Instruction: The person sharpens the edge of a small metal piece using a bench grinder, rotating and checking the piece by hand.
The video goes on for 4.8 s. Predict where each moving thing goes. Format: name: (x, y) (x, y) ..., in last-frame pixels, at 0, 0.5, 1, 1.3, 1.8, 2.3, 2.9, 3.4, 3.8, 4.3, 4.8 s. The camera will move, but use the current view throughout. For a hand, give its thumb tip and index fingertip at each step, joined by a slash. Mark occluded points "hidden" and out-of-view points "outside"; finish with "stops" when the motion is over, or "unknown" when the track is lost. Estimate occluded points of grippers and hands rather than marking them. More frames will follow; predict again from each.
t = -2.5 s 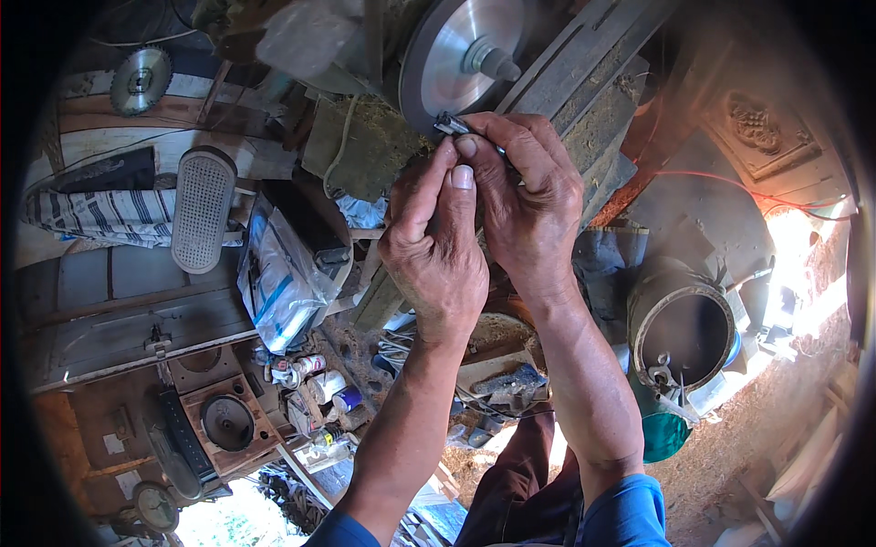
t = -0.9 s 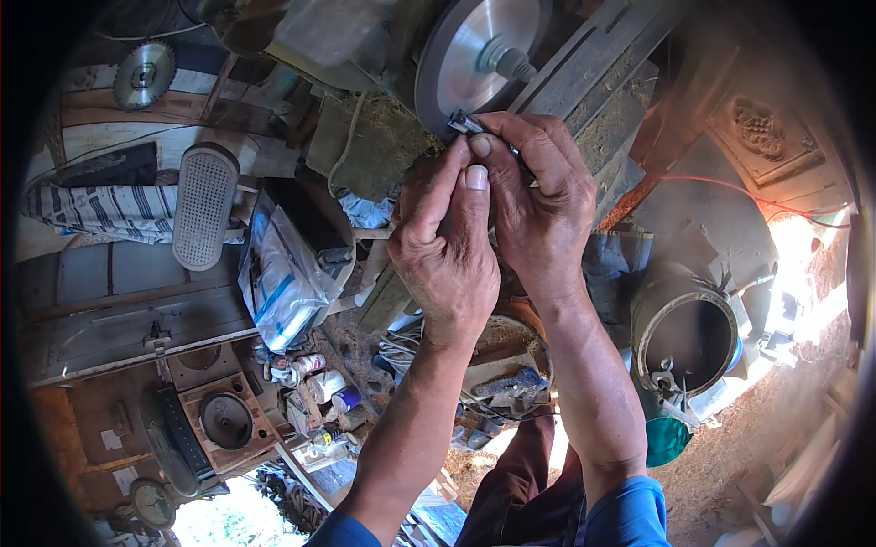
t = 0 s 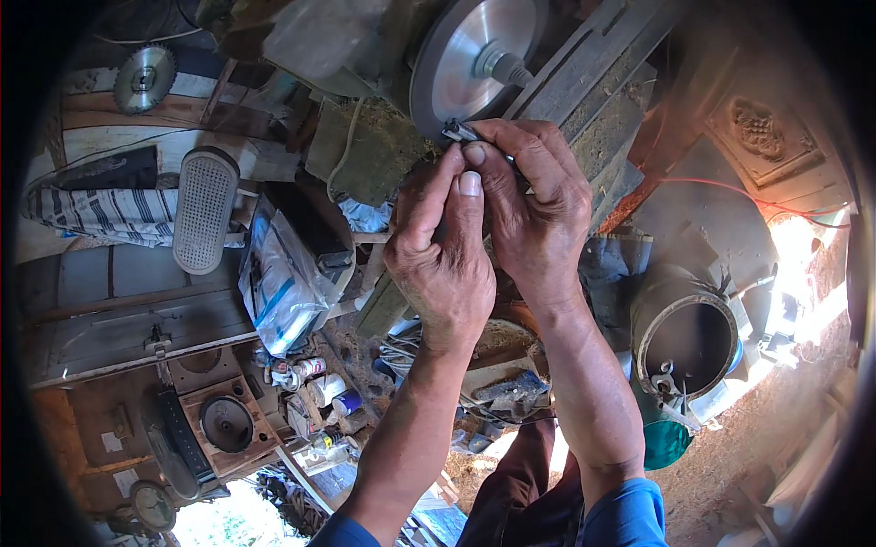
small metal cutter bit: (463, 133) (464, 133) (469, 128) (570, 269) (626, 476) (620, 484) (612, 449) (589, 364) (534, 331) (562, 440) (536, 428)
left hand: (470, 178)/(462, 151) (470, 178)/(462, 150) (476, 177)/(467, 150) (528, 266)/(523, 227) (610, 490)/(628, 464) (617, 506)/(633, 482) (590, 449)/(629, 432) (571, 377)/(569, 328) (526, 357)/(507, 327) (548, 420)/(561, 413) (532, 405)/(543, 391)
right hand: (477, 151)/(484, 130) (477, 151)/(484, 130) (484, 151)/(491, 130) (586, 273)/(557, 251) (646, 463)/(600, 466) (617, 477)/(605, 455) (599, 457)/(620, 432) (602, 385)/(581, 355) (559, 359)/(534, 349) (599, 467)/(616, 447) (637, 420)/(642, 415)

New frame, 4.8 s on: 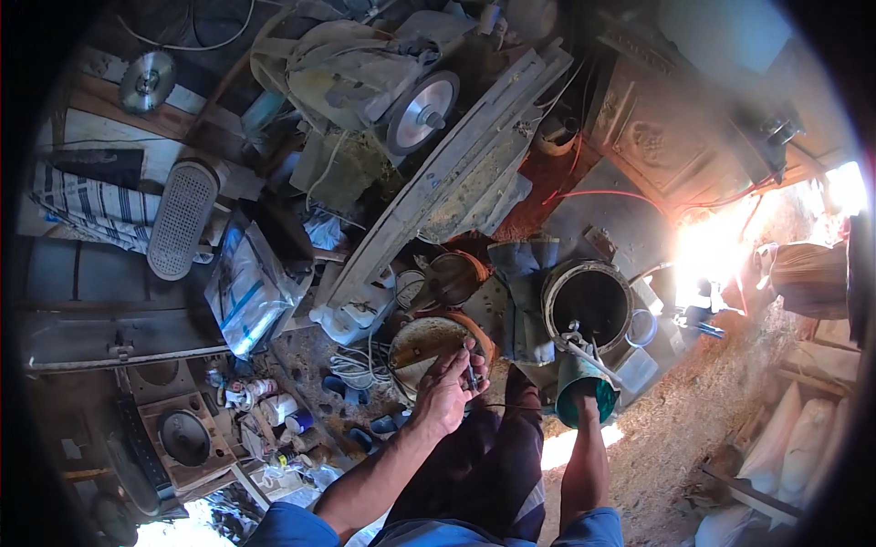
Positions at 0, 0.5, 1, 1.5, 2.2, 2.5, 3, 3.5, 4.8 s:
small metal cutter bit: (469, 375) (450, 371) (437, 279) (424, 178) (416, 157) stops
left hand: (463, 353)/(471, 346) (436, 347)/(446, 341) (435, 288)/(436, 276) (427, 187)/(431, 182) (412, 167)/(418, 165) stops
right hand: (573, 404)/(577, 400) (539, 310)/(532, 310) (481, 262)/(474, 252) (437, 202)/(438, 191) (427, 171)/(430, 157) stops

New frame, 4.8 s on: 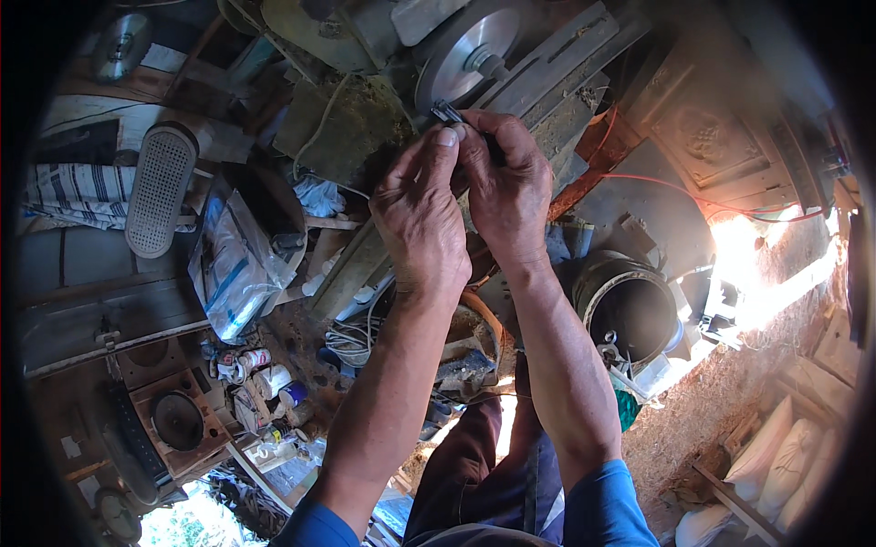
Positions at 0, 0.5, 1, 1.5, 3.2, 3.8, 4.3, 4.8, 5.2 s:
small metal cutter bit: (449, 115) (449, 114) (449, 115) (448, 114) (446, 115) (553, 275) (563, 424) (578, 461) (584, 468)
left hand: (442, 130)/(452, 124) (442, 130)/(452, 124) (443, 129)/(453, 124) (443, 128)/(453, 125) (444, 129)/(445, 128) (533, 280)/(526, 259) (556, 443)/(564, 423) (569, 477)/(577, 463) (586, 469)/(592, 456)
right hand: (455, 140)/(463, 126) (462, 132)/(466, 120) (458, 136)/(463, 124) (456, 139)/(462, 125) (458, 139)/(463, 124) (572, 276)/(533, 263) (580, 414)/(540, 418) (596, 444)/(556, 461) (601, 457)/(569, 452)

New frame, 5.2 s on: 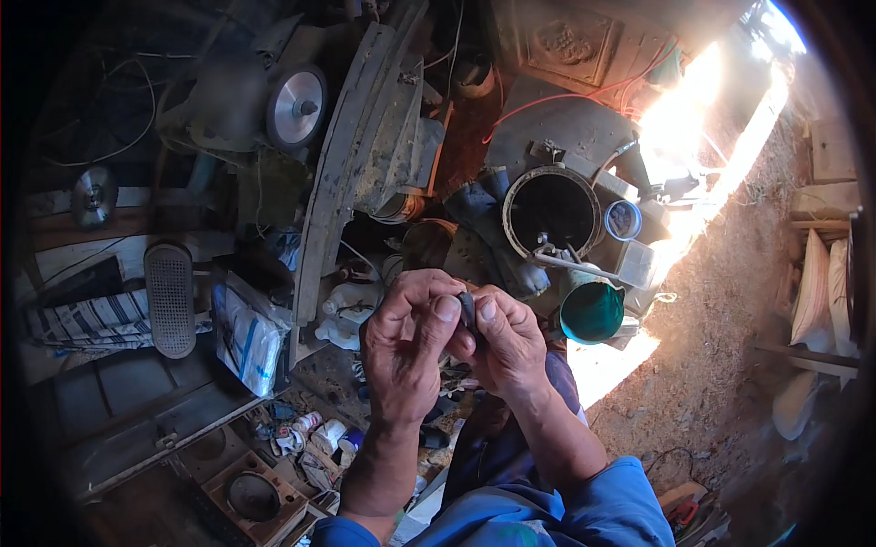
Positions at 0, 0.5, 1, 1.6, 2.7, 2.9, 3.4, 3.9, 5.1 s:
small metal cutter bit: (468, 312) (463, 314) (458, 314) (446, 330) (436, 312) (410, 295) (395, 262) (435, 266) (422, 330)
left hand: (452, 303)/(456, 292) (434, 292)/(448, 303) (428, 296)/(438, 302) (416, 328)/(437, 313) (406, 298)/(428, 296) (385, 286)/(408, 283) (373, 258)/(394, 251) (425, 265)/(414, 249) (390, 323)/(413, 315)
right hand: (491, 302)/(456, 306) (490, 301)/(458, 313) (483, 296)/(453, 316) (466, 307)/(457, 340) (455, 290)/(444, 315) (427, 299)/(422, 300) (413, 266)/(411, 272) (453, 243)/(428, 281) (430, 301)/(429, 329)

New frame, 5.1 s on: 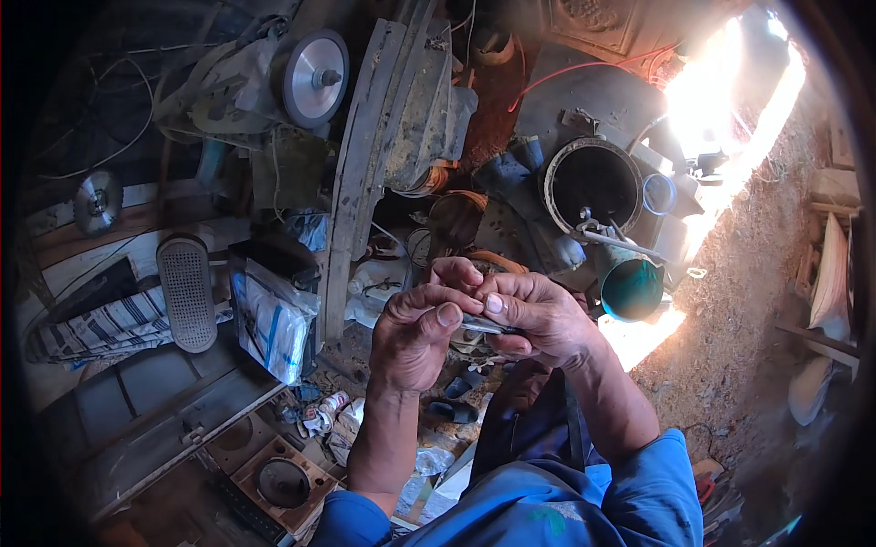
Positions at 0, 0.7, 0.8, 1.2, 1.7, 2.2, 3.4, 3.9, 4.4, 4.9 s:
small metal cutter bit: (482, 324) (485, 322) (481, 315) (413, 235) (361, 150) (334, 123) (323, 119) stops
left hand: (449, 319)/(473, 309) (470, 332)/(476, 303) (466, 324)/(468, 295) (422, 243)/(400, 227) (356, 166)/(356, 159) (344, 146)/(337, 130) (348, 145)/(329, 124) stops
right hand: (490, 291)/(487, 320) (488, 283)/(482, 315) (479, 278)/(470, 308) (437, 252)/(423, 236) (378, 157)/(369, 138) (347, 128)/(341, 114) (337, 124)/(332, 112) stops

